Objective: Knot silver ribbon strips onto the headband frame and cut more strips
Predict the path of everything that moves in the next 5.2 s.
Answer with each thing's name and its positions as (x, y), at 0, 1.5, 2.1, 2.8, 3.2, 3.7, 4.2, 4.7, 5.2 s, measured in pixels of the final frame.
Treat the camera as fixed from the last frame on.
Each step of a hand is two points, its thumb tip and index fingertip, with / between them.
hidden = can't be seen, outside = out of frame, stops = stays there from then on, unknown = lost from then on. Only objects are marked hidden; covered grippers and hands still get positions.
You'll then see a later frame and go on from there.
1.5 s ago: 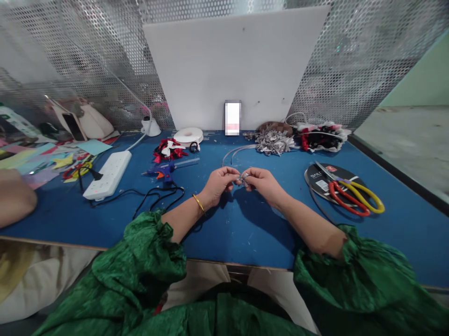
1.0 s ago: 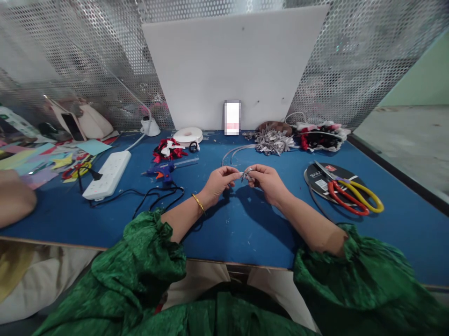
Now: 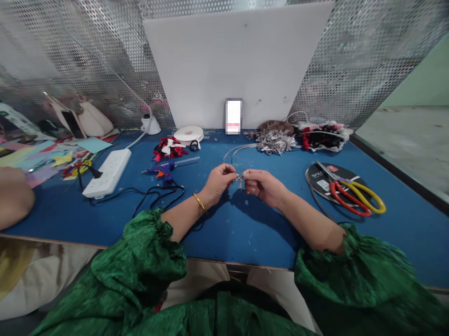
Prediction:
small silver ribbon bow: (240, 179) (241, 169) (239, 171) (243, 174) (244, 177) (244, 184) (244, 182) (245, 176) (244, 171)
left hand: (238, 177)/(235, 174) (242, 173)/(240, 173) (241, 172)/(239, 174) (244, 174)/(244, 177) (242, 176)/(238, 175) (247, 180)/(244, 186) (245, 178)/(240, 183) (246, 175)/(243, 179) (243, 173)/(237, 177)
right hand: (243, 176)/(247, 179) (241, 179)/(238, 183) (245, 174)/(241, 170) (245, 170)/(251, 175) (245, 174)/(250, 178) (243, 175)/(250, 183) (243, 175)/(253, 181) (245, 168)/(252, 177) (251, 162)/(249, 170)

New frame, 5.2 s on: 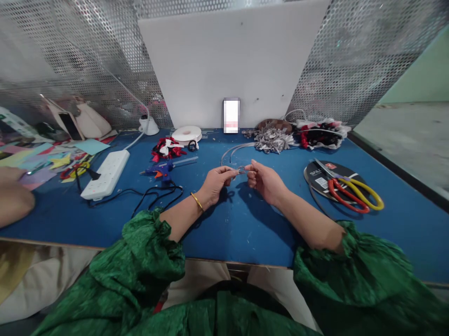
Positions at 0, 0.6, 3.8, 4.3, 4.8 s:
silver ribbon strip: hidden hidden (234, 193) (238, 196) (270, 170)
right hand: (249, 161)/(247, 170) (244, 169)/(249, 174) (255, 232)/(256, 237) (258, 238)/(257, 242) (272, 225)/(275, 235)

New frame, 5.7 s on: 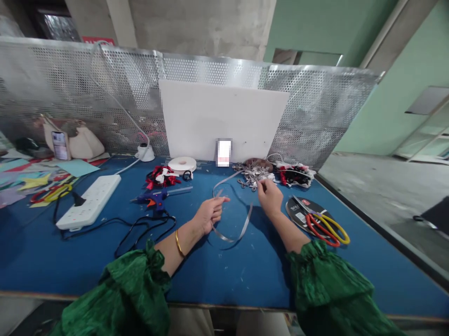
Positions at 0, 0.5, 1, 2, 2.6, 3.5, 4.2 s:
silver ribbon strip: (236, 240) (236, 242) (233, 243) (232, 243) (229, 235) (237, 248) (246, 209)
silver ribbon strip: (224, 180) (219, 194) (220, 195) (219, 197) (232, 189) (264, 196) (264, 196)
left hand: (226, 197)/(228, 201) (229, 198)/(228, 206) (232, 200)/(230, 207) (230, 198)/(228, 205) (212, 186)/(215, 194) (240, 206)/(237, 219) (244, 219)/(240, 218)
right hand: (258, 184)/(257, 187) (236, 193)/(233, 194) (251, 177)/(255, 180) (234, 209)/(234, 218) (269, 189)/(264, 190) (238, 208)/(234, 210) (279, 179)/(278, 180)

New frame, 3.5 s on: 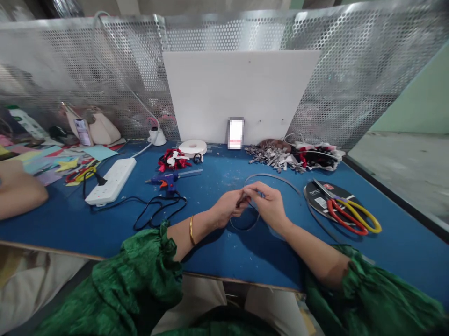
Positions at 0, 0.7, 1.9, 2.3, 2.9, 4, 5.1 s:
silver ribbon strip: (246, 229) (257, 191) (253, 187) (249, 184) (252, 200) (248, 211) (250, 196)
left hand: (249, 188)/(246, 201) (253, 200)/(249, 200) (253, 195)/(255, 198) (245, 184)/(247, 174) (239, 176)/(241, 174) (238, 180)/(238, 167) (254, 201)/(257, 183)
right hand: (247, 189)/(243, 191) (297, 159)/(296, 160) (263, 181)/(254, 178) (255, 185)/(254, 189) (249, 190)/(251, 187) (246, 199)/(241, 199) (248, 191)/(251, 193)

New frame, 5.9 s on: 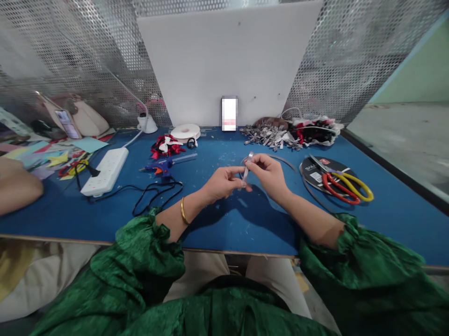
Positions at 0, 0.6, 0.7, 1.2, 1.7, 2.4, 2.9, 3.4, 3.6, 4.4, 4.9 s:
silver ribbon strip: (246, 173) (246, 172) (245, 171) (245, 169) (238, 173) (236, 168) (241, 166) (241, 166) (241, 167) (239, 175) (243, 169)
left hand: (249, 184)/(252, 168) (248, 182)/(255, 167) (248, 181)/(254, 166) (246, 175)/(250, 162) (236, 163)/(234, 149) (241, 168)/(237, 155) (241, 173)/(244, 158) (244, 177)/(245, 160) (241, 177)/(245, 160) (242, 182)/(250, 168) (248, 179)/(251, 161)
right hand: (248, 163)/(251, 168) (250, 164)/(243, 165) (249, 164)/(243, 166) (249, 165)/(243, 168) (239, 172)/(238, 172) (239, 174)/(237, 176) (242, 170)/(244, 174) (243, 168)/(244, 172) (245, 167)/(245, 173) (242, 171)/(246, 176) (242, 172)/(239, 170)

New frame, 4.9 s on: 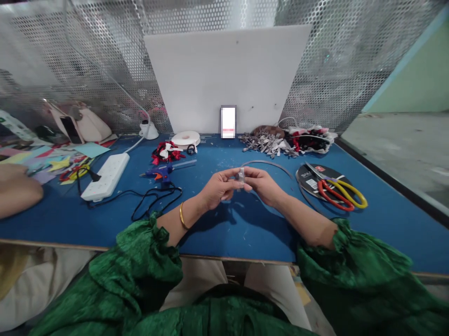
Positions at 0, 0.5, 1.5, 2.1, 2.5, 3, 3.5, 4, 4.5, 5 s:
silver ribbon strip: (241, 175) (239, 176) (233, 180) (236, 179) (245, 177) (242, 172) (238, 175) stops
left hand: (245, 185)/(248, 168) (241, 179)/(241, 164) (244, 182)/(249, 171) (243, 181)/(248, 168) (245, 185)/(252, 171) (245, 184)/(247, 168) (242, 178)/(242, 165) (239, 176)/(239, 164) (239, 182)/(243, 172) (233, 165)/(245, 174)
right hand: (240, 178)/(237, 177) (241, 173)/(244, 181) (237, 179)/(236, 184) (239, 176)/(237, 182) (243, 178)/(247, 169) (237, 177)/(237, 179) (237, 179)/(238, 180) (244, 171)/(248, 181) (240, 174)/(244, 185) (244, 169)/(249, 181)

